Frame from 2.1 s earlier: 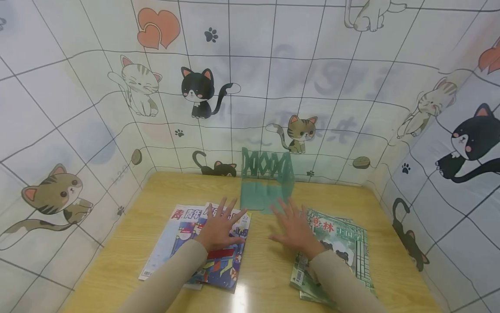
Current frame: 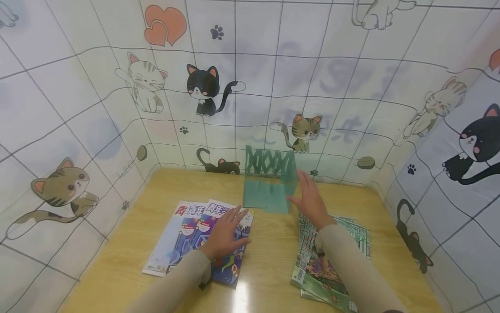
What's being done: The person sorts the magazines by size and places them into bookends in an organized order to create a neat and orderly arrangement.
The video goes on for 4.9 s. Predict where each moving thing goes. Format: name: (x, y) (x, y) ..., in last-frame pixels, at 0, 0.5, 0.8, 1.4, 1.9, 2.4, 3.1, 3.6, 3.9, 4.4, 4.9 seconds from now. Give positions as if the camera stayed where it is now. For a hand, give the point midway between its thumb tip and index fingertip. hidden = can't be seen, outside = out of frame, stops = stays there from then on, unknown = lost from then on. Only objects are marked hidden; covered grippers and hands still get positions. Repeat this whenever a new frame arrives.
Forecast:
purple illustrated magazine: (227, 247) (227, 247) (227, 247) (227, 247) (227, 245) (226, 244) (228, 248) (230, 245) (231, 242) (234, 231) (239, 217)
left hand: (252, 224) (231, 216) (227, 216) (225, 220) (219, 222) (213, 221) (213, 222) (215, 221) (218, 219) (217, 213) (220, 204)

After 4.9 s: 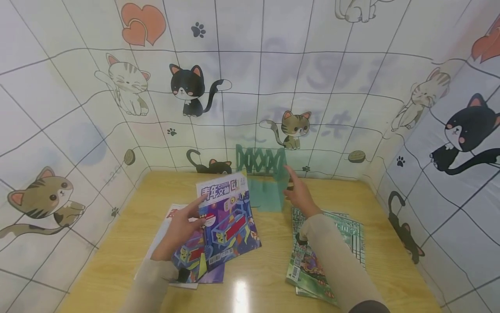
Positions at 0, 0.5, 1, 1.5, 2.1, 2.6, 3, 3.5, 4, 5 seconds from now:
purple illustrated magazine: (228, 218) (228, 206) (227, 197) (229, 188) (234, 183) (238, 179) (245, 175) (250, 172) (251, 169) (252, 167)
left hand: (209, 206) (213, 202) (215, 197) (219, 192) (228, 186) (234, 183) (238, 181) (246, 182) (251, 180) (254, 177)

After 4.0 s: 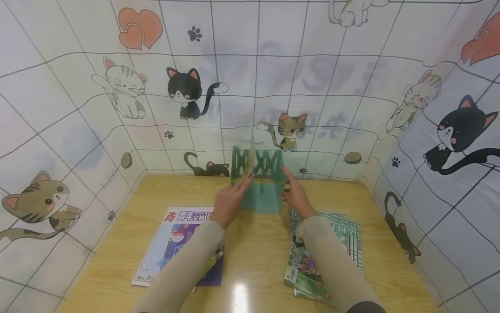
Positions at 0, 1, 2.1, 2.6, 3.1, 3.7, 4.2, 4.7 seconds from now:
left hand: (248, 182) (251, 179) (241, 191) (226, 200) (215, 207) (196, 212) (192, 218) (190, 221)

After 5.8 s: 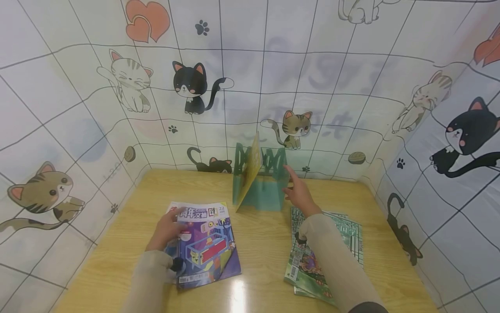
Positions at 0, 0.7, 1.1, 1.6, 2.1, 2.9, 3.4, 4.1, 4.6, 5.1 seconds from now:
purple illustrated magazine: (205, 243) (206, 236) (205, 225) (206, 216) (212, 206) (231, 183) (242, 176) (248, 171) (250, 167) (250, 166)
left hand: (189, 217) (185, 208) (184, 204) (185, 203) (194, 198) (219, 185) (230, 182) (242, 185) (248, 190) (251, 188)

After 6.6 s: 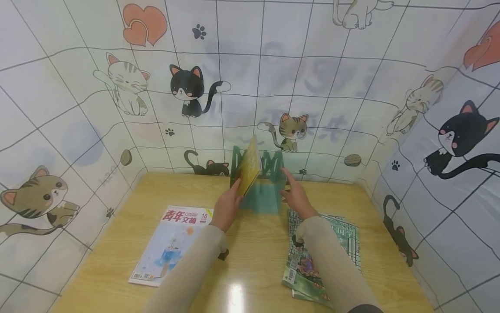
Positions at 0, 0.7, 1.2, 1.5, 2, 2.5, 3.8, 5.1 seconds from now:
white and light blue magazine with red title: (172, 246) (172, 246) (172, 246) (172, 246) (172, 246) (177, 247) (183, 250) (199, 230)
left hand: (244, 188) (227, 201) (208, 210) (198, 213) (189, 217) (180, 221) (166, 221) (177, 206)

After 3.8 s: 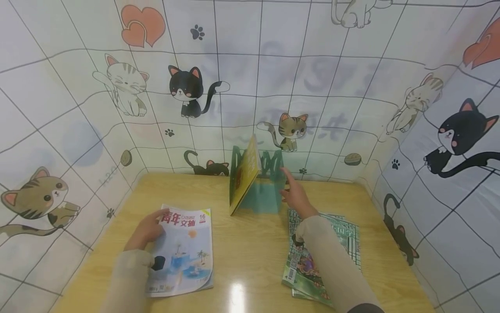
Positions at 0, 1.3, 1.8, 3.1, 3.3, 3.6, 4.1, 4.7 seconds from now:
white and light blue magazine with red title: (182, 250) (196, 230) (207, 214) (232, 183) (236, 181) (241, 180) (245, 177) (246, 171)
left hand: (166, 221) (177, 206) (188, 197) (215, 183) (220, 186) (228, 188) (238, 190) (244, 192)

